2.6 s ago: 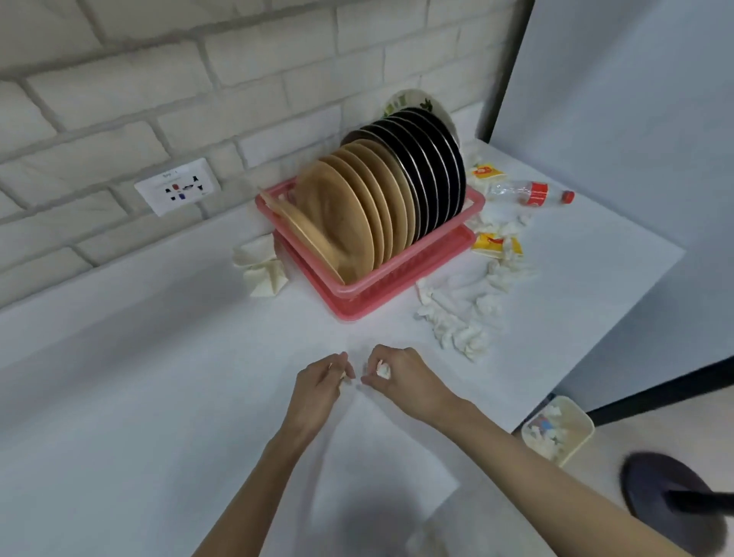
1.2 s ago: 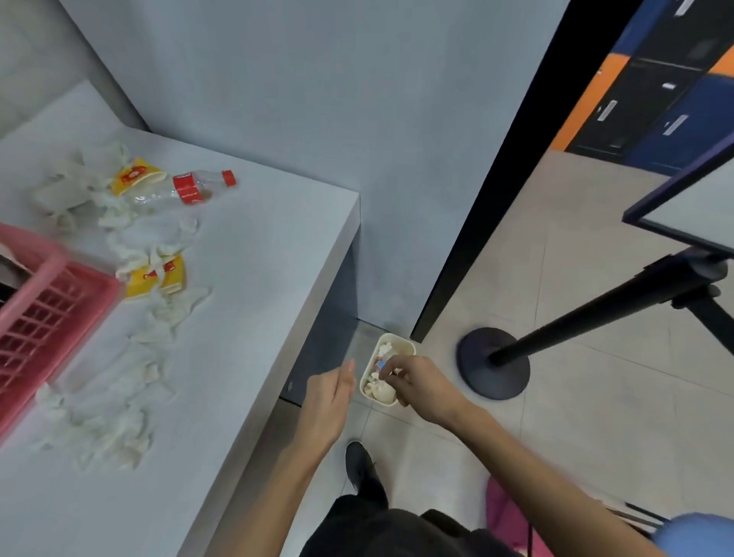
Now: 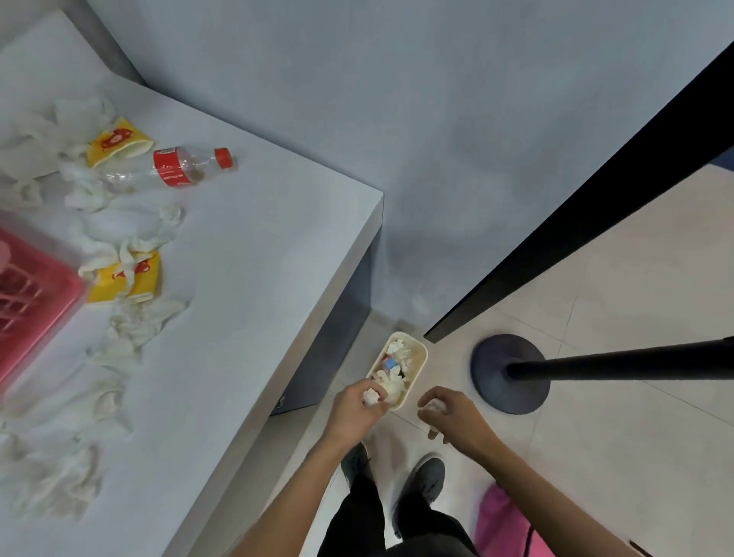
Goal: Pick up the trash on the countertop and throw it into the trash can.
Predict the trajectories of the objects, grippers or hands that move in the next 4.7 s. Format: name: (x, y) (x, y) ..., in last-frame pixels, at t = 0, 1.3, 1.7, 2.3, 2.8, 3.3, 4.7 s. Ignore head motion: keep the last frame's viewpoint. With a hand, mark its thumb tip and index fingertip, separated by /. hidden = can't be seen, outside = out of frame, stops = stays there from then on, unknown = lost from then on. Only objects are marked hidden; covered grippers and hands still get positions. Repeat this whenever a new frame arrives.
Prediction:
crumpled white tissue: (370, 396) (382, 383) (381, 381) (381, 381) hidden hidden hidden
crumpled white tissue: (436, 405) (415, 413) (406, 376) (397, 374) hidden hidden hidden
left hand: (388, 407)/(388, 400) (384, 392)/(382, 381) (372, 405)/(374, 400) (370, 435)/(374, 429) (366, 522)/(377, 514) outside outside
right hand: (422, 414)/(421, 411) (414, 409)/(411, 411) (405, 383)/(410, 370) (408, 427)/(404, 421) (434, 502)/(421, 503) outside outside

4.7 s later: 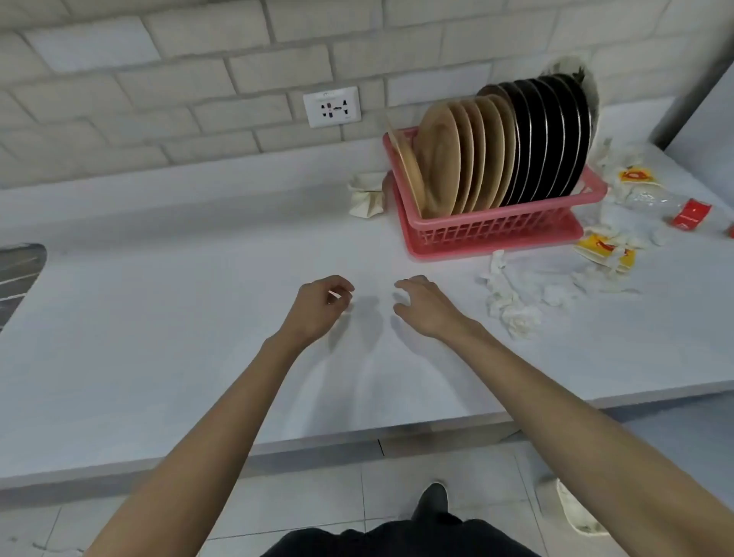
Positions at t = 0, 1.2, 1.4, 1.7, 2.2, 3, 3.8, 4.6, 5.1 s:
crushed white paper cup: (366, 203) (352, 219) (341, 209) (324, 202) (317, 207) (347, 283) (549, 499) (641, 483) (648, 487)
crushed white paper cup: (369, 181) (369, 181) (369, 181) (361, 179) (356, 206) (395, 291) outside outside outside
left hand: (345, 296)/(352, 294) (343, 241)/(349, 220) (339, 224)/(340, 212) (322, 215)/(320, 206) (318, 215)/(314, 207) (344, 282)/(346, 275) (545, 490)/(548, 476) (639, 478)/(640, 457) (645, 481)/(647, 465)
right hand: (398, 307)/(400, 285) (370, 274)/(386, 267) (347, 216)/(350, 210) (358, 191)/(351, 180) (364, 209)/(357, 206) (402, 282)/(408, 261) outside/(670, 534) outside outside/(729, 552)

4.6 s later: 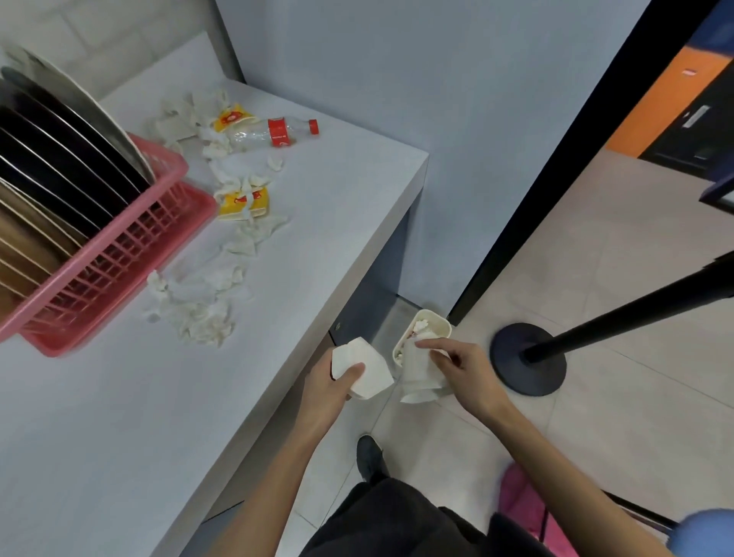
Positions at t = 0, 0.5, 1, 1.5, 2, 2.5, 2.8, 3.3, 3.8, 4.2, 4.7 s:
crushed white paper cup: (362, 368) (379, 355) (404, 355) (414, 350) (417, 360) hidden hidden hidden hidden hidden hidden
crushed white paper cup: (421, 369) (434, 373) (460, 370) (452, 344) (433, 332) (416, 352) (408, 353) (404, 358) (403, 360) (410, 359) (410, 359)
left hand: (359, 366)/(353, 349) (375, 354)/(372, 340) (405, 359)/(401, 346) (415, 353)/(415, 343) (417, 360)/(421, 349) (405, 336)/(411, 326) stops
right hand: (436, 354)/(416, 348) (440, 377)/(428, 354) (472, 372)/(459, 351) (456, 348)/(460, 333) (437, 335)/(434, 331) (420, 363)/(416, 358) (413, 363)/(405, 359) (409, 358)/(409, 346) (404, 362)/(408, 351) (406, 364)/(419, 330) (403, 362)/(415, 332)

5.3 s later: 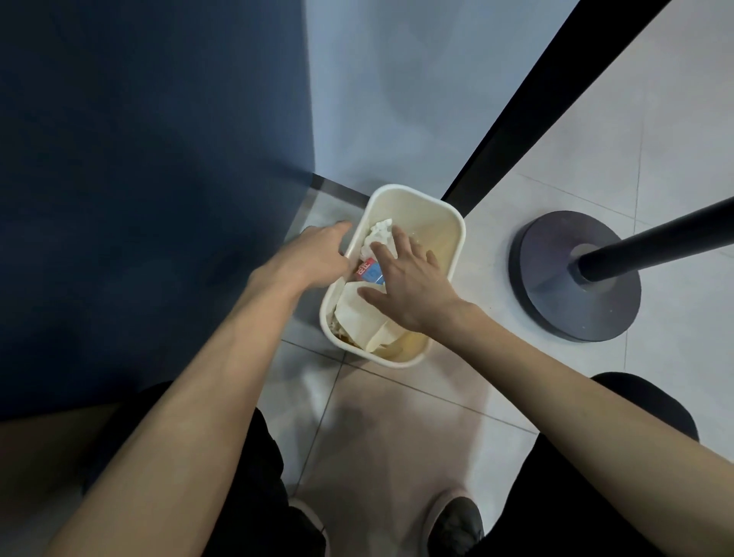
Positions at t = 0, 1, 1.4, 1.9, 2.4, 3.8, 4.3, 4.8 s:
small cream trash can: (393, 276) (397, 268) (410, 247) stops
left hand: (348, 259)/(358, 229) (339, 257)/(361, 226) (305, 419)/(353, 401) unknown
right hand: (358, 287)/(373, 243) (394, 276)/(389, 275) (482, 404)/(462, 409) unknown

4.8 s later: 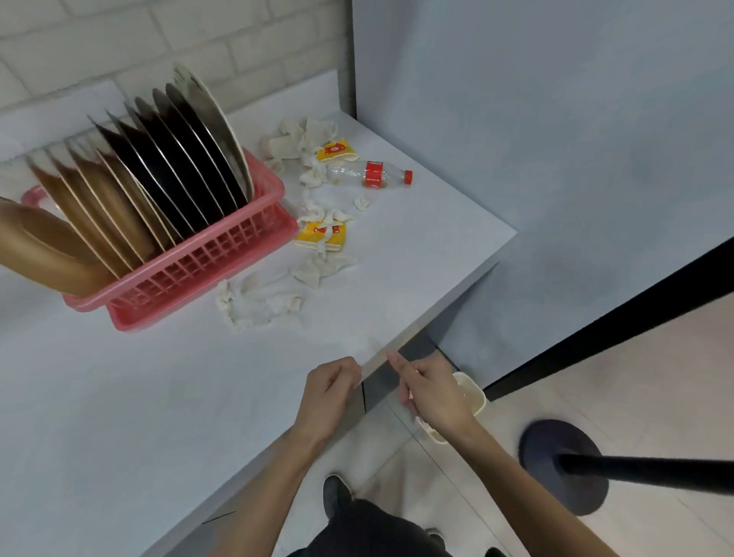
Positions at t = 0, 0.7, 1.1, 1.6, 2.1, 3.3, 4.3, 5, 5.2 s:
crumpled white tissue: (329, 378) (459, 417) (468, 396) (461, 392) (467, 398) (459, 399) hidden hidden hidden
crumpled white tissue: hidden hidden hidden (509, 412) (486, 439) (470, 403) hidden hidden hidden
left hand: (356, 370)/(344, 393) (467, 417)/(488, 430) (473, 394)/(484, 405) (465, 396)/(472, 398) (469, 402)/(471, 403) (433, 425)/(439, 413) (442, 407)/(445, 395) (284, 384)/(293, 378) (255, 360)/(258, 350)
right hand: (393, 349)/(405, 403) (512, 413)/(532, 457) (520, 401)/(534, 434) (499, 402)/(505, 411) (478, 427)/(478, 439) (464, 408)/(471, 392) (492, 410)/(486, 394) (366, 364)/(363, 375) (335, 341)/(332, 350)

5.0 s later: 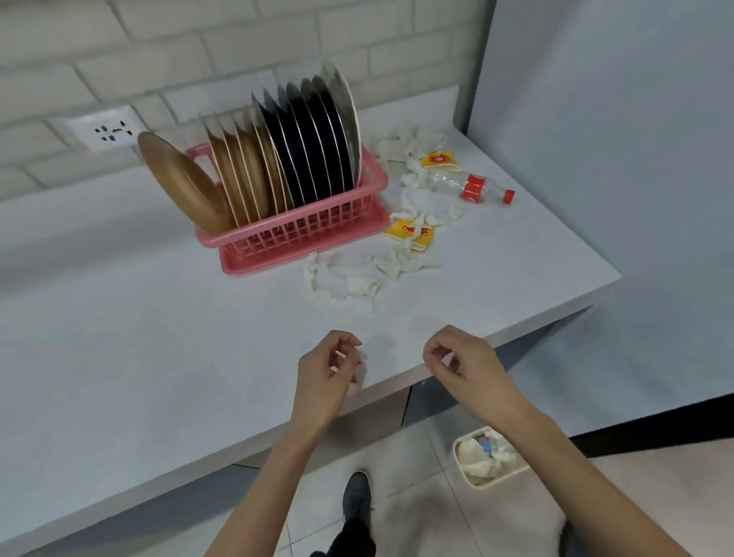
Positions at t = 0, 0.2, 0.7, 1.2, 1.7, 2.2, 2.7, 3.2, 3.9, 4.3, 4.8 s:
twisted white tissue: (312, 272) (312, 272) (311, 279) (301, 286) (297, 263) (379, 287) (507, 363) (541, 412) (529, 438) (502, 445) (479, 451)
crumpled white tissue: (362, 287) (362, 287) (361, 285) (367, 275) (389, 261) (458, 288) (560, 383) (610, 463) (556, 494) (527, 491) (503, 488)
left hand: (350, 353)/(360, 349) (328, 326)/(334, 317) (320, 301)/(311, 257) (300, 292)/(301, 286) (296, 266)/(310, 253) (379, 281)/(380, 292) (503, 371)/(514, 373) (548, 416)/(550, 426) (523, 447)/(532, 454) (491, 456)/(497, 466) (474, 452)/(483, 456)
right hand: (430, 358)/(426, 367) (406, 328)/(401, 335) (364, 291)/(354, 264) (362, 276)/(360, 262) (383, 266)/(379, 253) (449, 282)/(449, 296) (550, 392)/(557, 387) (609, 473)/(606, 447) (551, 470)/(546, 490) (529, 480)/(519, 499) (501, 482)/(499, 476)

